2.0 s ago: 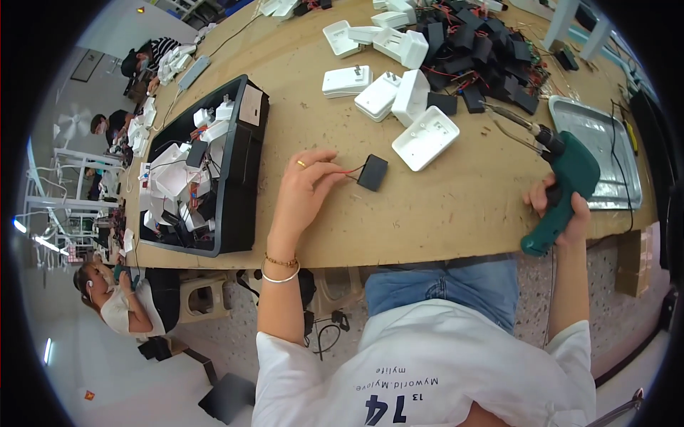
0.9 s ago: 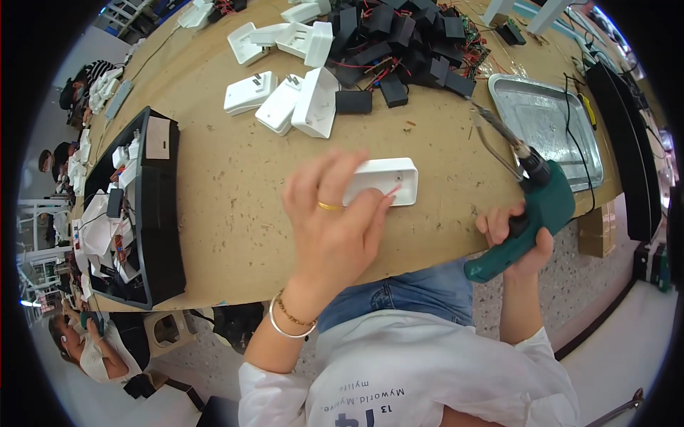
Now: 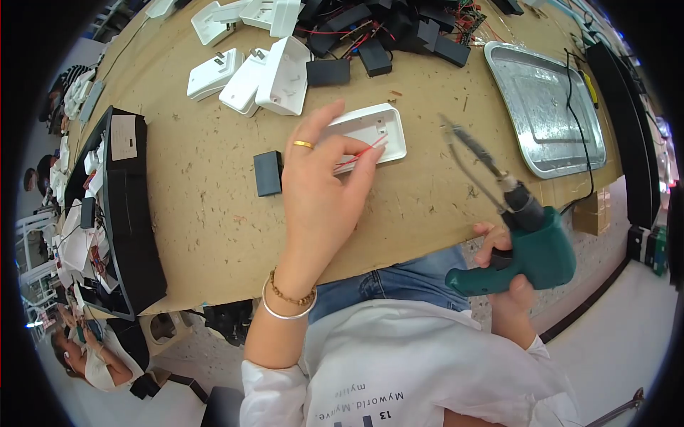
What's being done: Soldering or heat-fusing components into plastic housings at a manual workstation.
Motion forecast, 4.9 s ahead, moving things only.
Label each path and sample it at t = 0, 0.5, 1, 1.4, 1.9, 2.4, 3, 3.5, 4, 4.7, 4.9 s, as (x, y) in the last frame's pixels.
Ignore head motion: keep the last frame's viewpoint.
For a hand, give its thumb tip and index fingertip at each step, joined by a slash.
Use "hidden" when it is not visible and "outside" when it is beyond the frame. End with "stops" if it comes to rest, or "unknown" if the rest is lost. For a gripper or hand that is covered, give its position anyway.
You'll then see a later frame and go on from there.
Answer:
green soldering gun: (540, 251) (495, 255) (484, 257) (485, 243) (487, 241) (488, 242) (489, 244) (531, 265) (524, 267) (498, 270) (489, 256)
white plastic housing: (366, 137) (367, 140) (368, 140) (374, 141) stops
right hand: (527, 288)/(496, 240) (464, 285)/(463, 244) (448, 286)/(455, 266) (453, 274)/(460, 246) (453, 272)/(462, 241) (453, 271)/(462, 240) (454, 272)/(462, 246) (487, 296)/(489, 244) (485, 299)/(485, 247) (455, 295)/(466, 255) (451, 282)/(460, 245)

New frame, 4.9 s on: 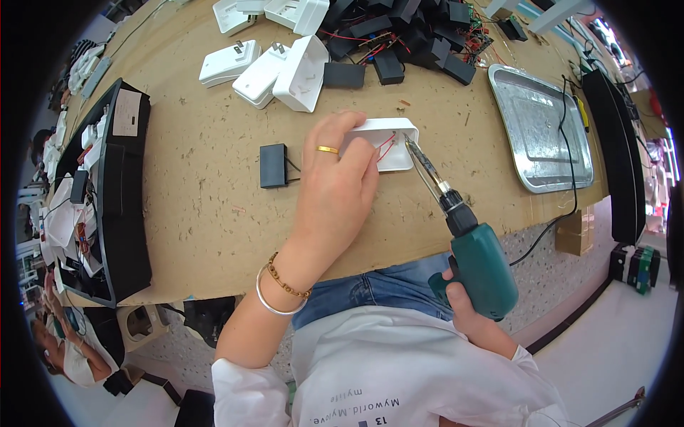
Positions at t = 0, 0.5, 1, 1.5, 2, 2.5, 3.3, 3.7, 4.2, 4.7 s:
green soldering gun: (481, 263) (473, 249) (476, 249) (481, 248) (479, 245) (482, 244) (495, 264) (499, 269) (511, 264) (510, 235)
white plastic housing: (378, 144) (379, 143) (380, 143) (382, 143) (383, 143) (382, 144) (383, 144) (382, 144) (375, 144) (262, 117)
black capacitor with wired circuit board: (274, 165) (271, 166) (270, 166) (271, 166) (271, 165) (272, 166) (271, 167) (272, 166) (271, 165) (218, 187)
left hand: (368, 156)/(367, 155) (369, 153)/(367, 154) (369, 154)/(365, 156) (366, 158)/(364, 156) (366, 159)/(364, 156) (365, 160)/(365, 156) (366, 161)/(365, 157) (371, 158)/(365, 156) (374, 174)/(370, 117) (271, 167)/(214, 94)
right hand: (443, 286)/(453, 252) (437, 274)/(449, 243) (438, 273)/(449, 248) (441, 272)/(453, 242) (441, 272)/(456, 241) (443, 275)/(455, 242) (454, 291)/(461, 252) (457, 300)/(464, 260) (475, 290)/(474, 245) (474, 264)/(477, 222)

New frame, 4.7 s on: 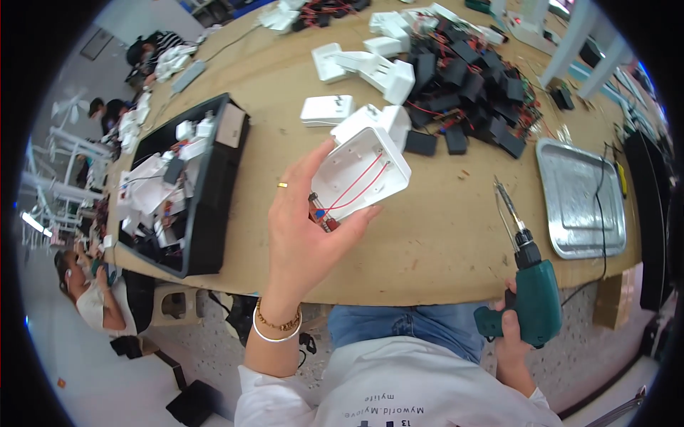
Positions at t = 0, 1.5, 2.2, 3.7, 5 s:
green soldering gun: (535, 294) (531, 239) (532, 238) (547, 237) (549, 271)
white plastic housing: (327, 110) (327, 110) (298, 118) (421, 215) (421, 215)
black capacitor with wired circuit board: (421, 143) (421, 143) (421, 143) (368, 145) (356, 273)
white plastic housing: (394, 126) (394, 126) (394, 126) (351, 135) (352, 134)
left hand: (361, 208)/(329, 145) (176, 136)/(170, 136) (290, 118)/(318, 110) (375, 164)/(365, 135) (424, 256)/(424, 256)
right hand: (501, 314)/(510, 280) (526, 265)/(511, 239) (527, 264)/(513, 240) (550, 263)/(522, 243) (486, 295)/(508, 247)

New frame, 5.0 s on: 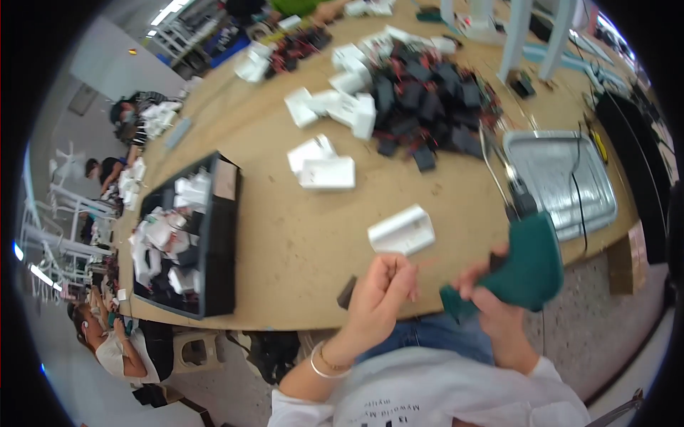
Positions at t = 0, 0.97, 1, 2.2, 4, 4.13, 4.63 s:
green soldering gun: (529, 256) (497, 236) (497, 236) (507, 295) (494, 297) stops
black capacitor with wired circuit board: (348, 292) (419, 295) (420, 295) (338, 299) stops
left hand: (405, 268)/(407, 268) (414, 289)/(417, 281) (417, 290)/(419, 283) (402, 249)/(399, 248) stops
right hand: (471, 292)/(486, 244) (438, 275)/(453, 235) (437, 275)/(453, 235) (482, 323)/(484, 299) (468, 325)/(473, 311) (469, 325)/(474, 311) (472, 322)/(477, 316)

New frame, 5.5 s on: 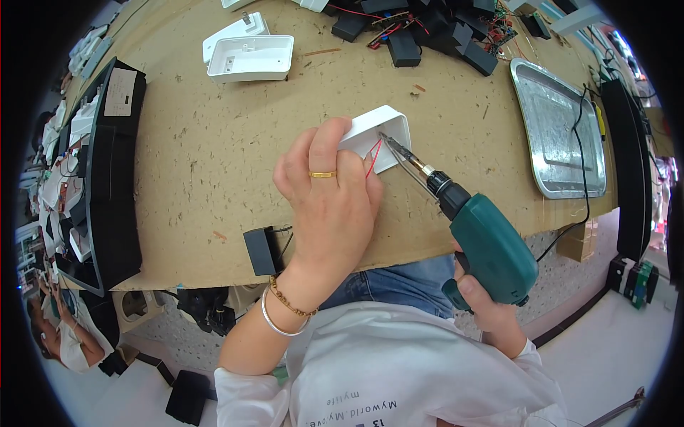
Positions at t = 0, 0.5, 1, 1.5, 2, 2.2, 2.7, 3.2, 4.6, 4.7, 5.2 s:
green soldering gun: (491, 242) (494, 246) (489, 246) (485, 244) (490, 249) (489, 249) (489, 249) (480, 244) (492, 252) (499, 264) (515, 241)
black capacitor with wired circuit board: (263, 251) (262, 252) (261, 254) (258, 253) (263, 242) (264, 240) (265, 238) (265, 236) (265, 237) (265, 237) (255, 238)
left hand: (359, 168)/(353, 172) (362, 173)/(356, 166) (369, 171)/(370, 132) (364, 150)/(346, 141) (372, 141)/(366, 141) (368, 139)/(367, 140) (372, 144)/(366, 133) (371, 144)/(365, 130) (372, 145)/(365, 134) (371, 145)/(366, 133) (371, 183)/(340, 127)
right hand: (455, 282)/(457, 241) (461, 288)/(460, 240) (455, 283)/(461, 239) (454, 282)/(459, 243) (455, 282)/(459, 250) (455, 281)/(458, 254) (451, 279)/(456, 264) (443, 277)/(450, 263) (455, 284)/(458, 266) (460, 292)/(461, 274) (483, 284)/(475, 234)

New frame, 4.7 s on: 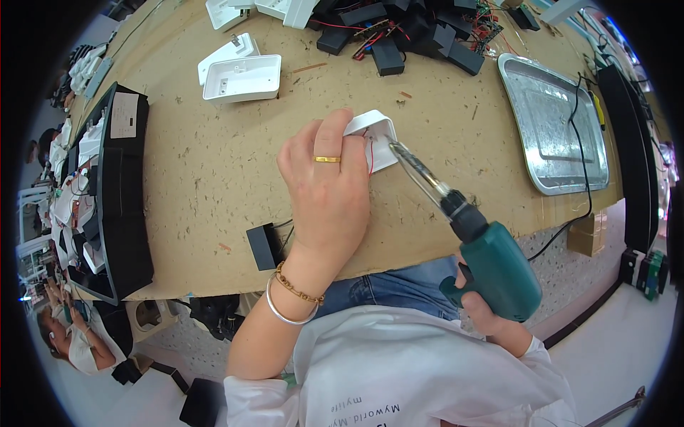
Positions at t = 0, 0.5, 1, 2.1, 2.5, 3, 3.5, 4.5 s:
green soldering gun: (497, 265) (511, 241) (504, 211) (495, 221) (499, 220) (503, 217) (509, 208) (515, 206)
white plastic housing: (366, 142) (355, 148) (40, 203) hidden hidden hidden hidden hidden
white plastic housing: (242, 79) (242, 79) (242, 79) (223, 110) (354, 157) (340, 165) stops
black capacitor with wired circuit board: hidden hidden hidden hidden hidden outside (228, 172) (201, 121)
black capacitor with wired circuit board: (388, 58) (388, 58) (388, 58) (388, 58) (388, 58) (388, 58) (369, 62) (362, 65)
left hand: (361, 155)/(355, 143) (364, 191)/(330, 139) (42, 197)/(44, 209) (228, 97)/(221, 79) (346, 155)/(342, 131) (380, 18)/outside (226, 168)/(221, 135) (126, 117)/(140, 99)
right hand: (458, 294)/(459, 276) (479, 285)/(471, 236) (478, 250)/(479, 207) (461, 251)/(463, 213) (465, 252)/(462, 212) (471, 251)/(465, 210) (473, 241)/(469, 205) (482, 239)/(486, 194)

